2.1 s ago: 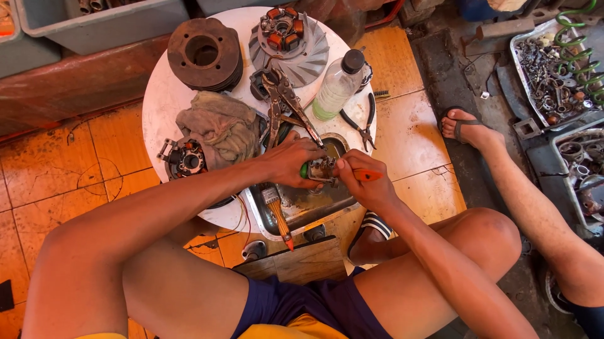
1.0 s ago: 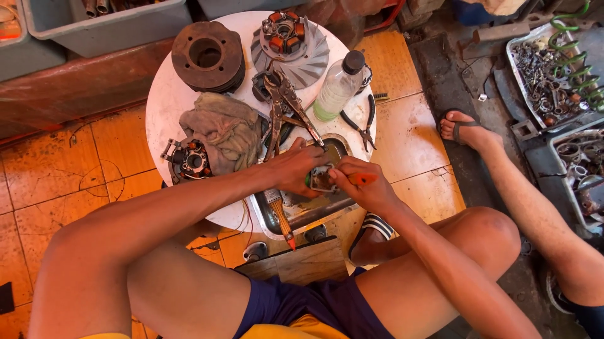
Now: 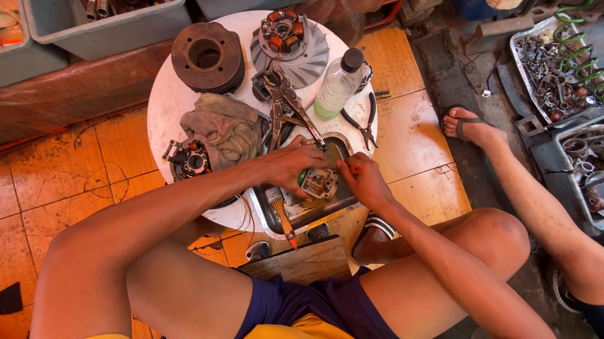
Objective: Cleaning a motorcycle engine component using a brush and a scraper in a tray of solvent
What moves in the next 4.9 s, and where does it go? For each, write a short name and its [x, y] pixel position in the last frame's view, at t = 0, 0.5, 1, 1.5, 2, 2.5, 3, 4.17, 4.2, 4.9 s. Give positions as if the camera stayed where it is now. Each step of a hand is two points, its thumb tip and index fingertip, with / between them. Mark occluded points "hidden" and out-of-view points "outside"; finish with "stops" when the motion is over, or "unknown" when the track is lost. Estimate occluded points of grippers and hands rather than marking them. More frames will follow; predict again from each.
metal carburetor with green cap: [318, 182] [313, 184] [313, 188] [317, 184] [318, 167] [319, 170] [318, 173] [313, 163] [313, 164] [318, 161]
paintbrush with red-orange handle: [347, 169] [353, 167] [348, 166] [348, 175] [348, 165] [371, 150] [373, 151] [361, 153] [355, 161] [362, 168]
left hand: [311, 202]/[326, 170] [302, 203]/[322, 172] [301, 206]/[324, 178] [306, 200]/[323, 172] [317, 190]/[318, 154] [321, 192]/[321, 154] [313, 193]/[322, 158] [317, 185]/[314, 153] [318, 183]/[314, 151] [315, 178]/[311, 154]
right hand: [340, 162]/[346, 173] [333, 157]/[333, 174] [328, 161]/[336, 183] [328, 168]/[339, 185] [339, 161]/[349, 180] [362, 134]/[349, 154] [366, 136]/[353, 156] [348, 150]/[347, 168] [341, 157]/[344, 174] [342, 156]/[333, 167]

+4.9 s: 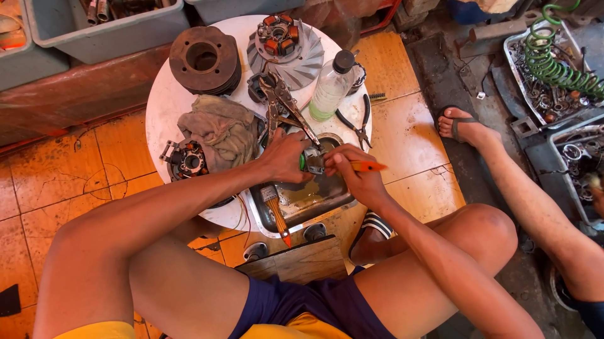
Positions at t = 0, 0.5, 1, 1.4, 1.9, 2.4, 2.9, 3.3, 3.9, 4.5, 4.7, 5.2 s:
paintbrush with red-orange handle: [354, 166] [355, 157] [356, 158] [353, 159] [349, 174] [351, 188] [350, 174] [357, 171] [359, 170] [344, 176] [348, 171] [341, 189]
left hand: [310, 178]/[306, 155] [314, 179]/[316, 145] [315, 179]/[316, 145] [321, 170]/[320, 152] [290, 174]/[307, 152] [300, 171]/[313, 148] [307, 164]/[315, 141] [307, 163]/[314, 140] [305, 162]/[305, 141] [291, 165]/[305, 142] [290, 165]/[305, 143] [303, 167]/[307, 147]
right hand: [335, 154]/[326, 165] [342, 147]/[332, 163] [343, 146]/[337, 162] [336, 152]/[335, 165] [341, 175]/[340, 173] [332, 172]/[328, 182] [336, 160]/[331, 170] [347, 156]/[340, 172] [343, 157]/[342, 173] [334, 174]/[336, 176] [338, 167]/[339, 171] [331, 179]/[320, 174]

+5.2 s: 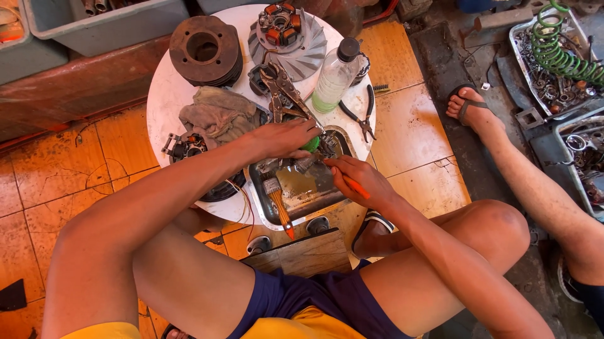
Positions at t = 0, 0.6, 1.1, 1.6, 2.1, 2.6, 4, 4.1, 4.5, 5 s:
paintbrush with red-orange handle: [346, 180] [332, 193] [326, 191] [328, 194] [331, 200] [334, 193] [335, 195] [336, 194] [344, 181] [344, 174]
left hand: [306, 158]/[310, 138] [312, 162]/[312, 140] [319, 155]/[320, 134] [319, 156]/[319, 136] [317, 155]/[320, 134] [318, 155]/[320, 134] [317, 148]/[318, 137] stops
right hand: [336, 169]/[324, 165] [323, 186]/[314, 173] [317, 186]/[309, 172] [312, 187]/[304, 178] [319, 190]/[312, 181] [328, 185]/[329, 183] [328, 183]/[321, 174] [326, 179]/[322, 169] [331, 167]/[322, 161] [336, 166]/[345, 177]

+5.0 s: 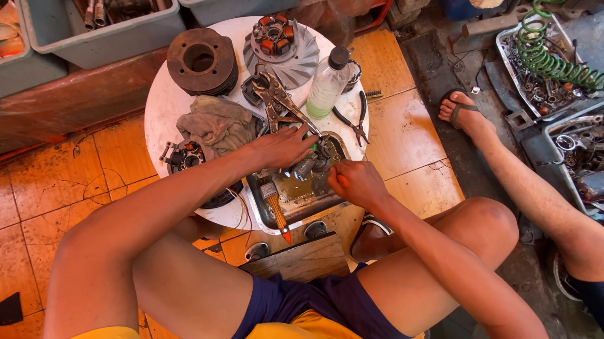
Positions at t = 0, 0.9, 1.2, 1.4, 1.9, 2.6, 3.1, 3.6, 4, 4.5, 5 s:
paintbrush with red-orange handle: [339, 177] [335, 191] [335, 191] [334, 191] [335, 182] [331, 197] [334, 193] [339, 183] [332, 195] [329, 194] [329, 204]
right hand: [331, 169]/[340, 180] [324, 176]/[320, 171] [325, 177]/[322, 175] [325, 175]/[322, 174] [333, 179]/[342, 186] [318, 184]/[314, 179] [320, 181]/[313, 175] [328, 176]/[336, 181] [322, 185]/[316, 181] [318, 189]/[322, 192] [321, 193]/[315, 186]

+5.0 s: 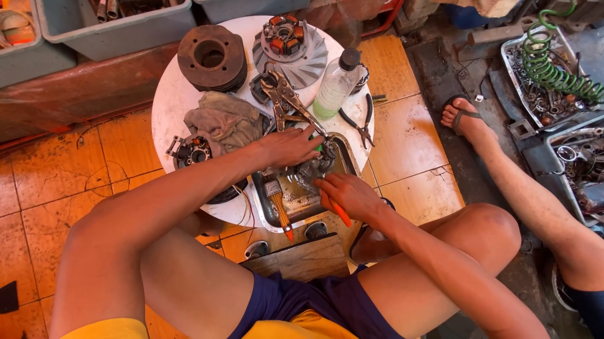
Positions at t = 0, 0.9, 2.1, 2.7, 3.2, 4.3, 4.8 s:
paintbrush with red-orange handle: [333, 203] [331, 201] [334, 197] [331, 201] [332, 200] [340, 197] [347, 193]
right hand: [325, 192]/[319, 186] [319, 194]/[309, 189] [330, 195]/[333, 195] [324, 194]/[321, 191] [321, 196]/[327, 200] [331, 189]/[329, 184] [336, 186]/[332, 179]

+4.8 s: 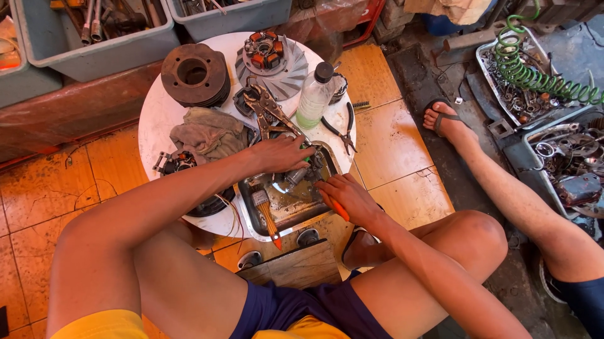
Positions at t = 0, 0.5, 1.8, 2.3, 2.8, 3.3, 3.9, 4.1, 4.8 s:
metal carburetor with green cap: [305, 166] [303, 168] [306, 167] [306, 168] [305, 168] [307, 169] [309, 170] [312, 172] [312, 176]
paintbrush with red-orange handle: [331, 199] [335, 188] [325, 205] [328, 197] [331, 199] [333, 193] [338, 194] [336, 197] [342, 185]
left hand: [307, 166]/[311, 152] [309, 170]/[315, 156] [313, 163]/[316, 149] [314, 164]/[313, 149] [307, 165]/[318, 147] [311, 172]/[321, 151] [307, 178]/[323, 155] [308, 178]/[326, 158] [299, 175]/[325, 172]
right hand: [320, 193]/[316, 186] [323, 184]/[323, 186] [315, 197]/[315, 196] [320, 194]/[328, 197] [319, 190]/[319, 190] [322, 189]/[328, 191] [320, 188]/[316, 192] [318, 190]/[316, 193] [328, 186]/[326, 191]

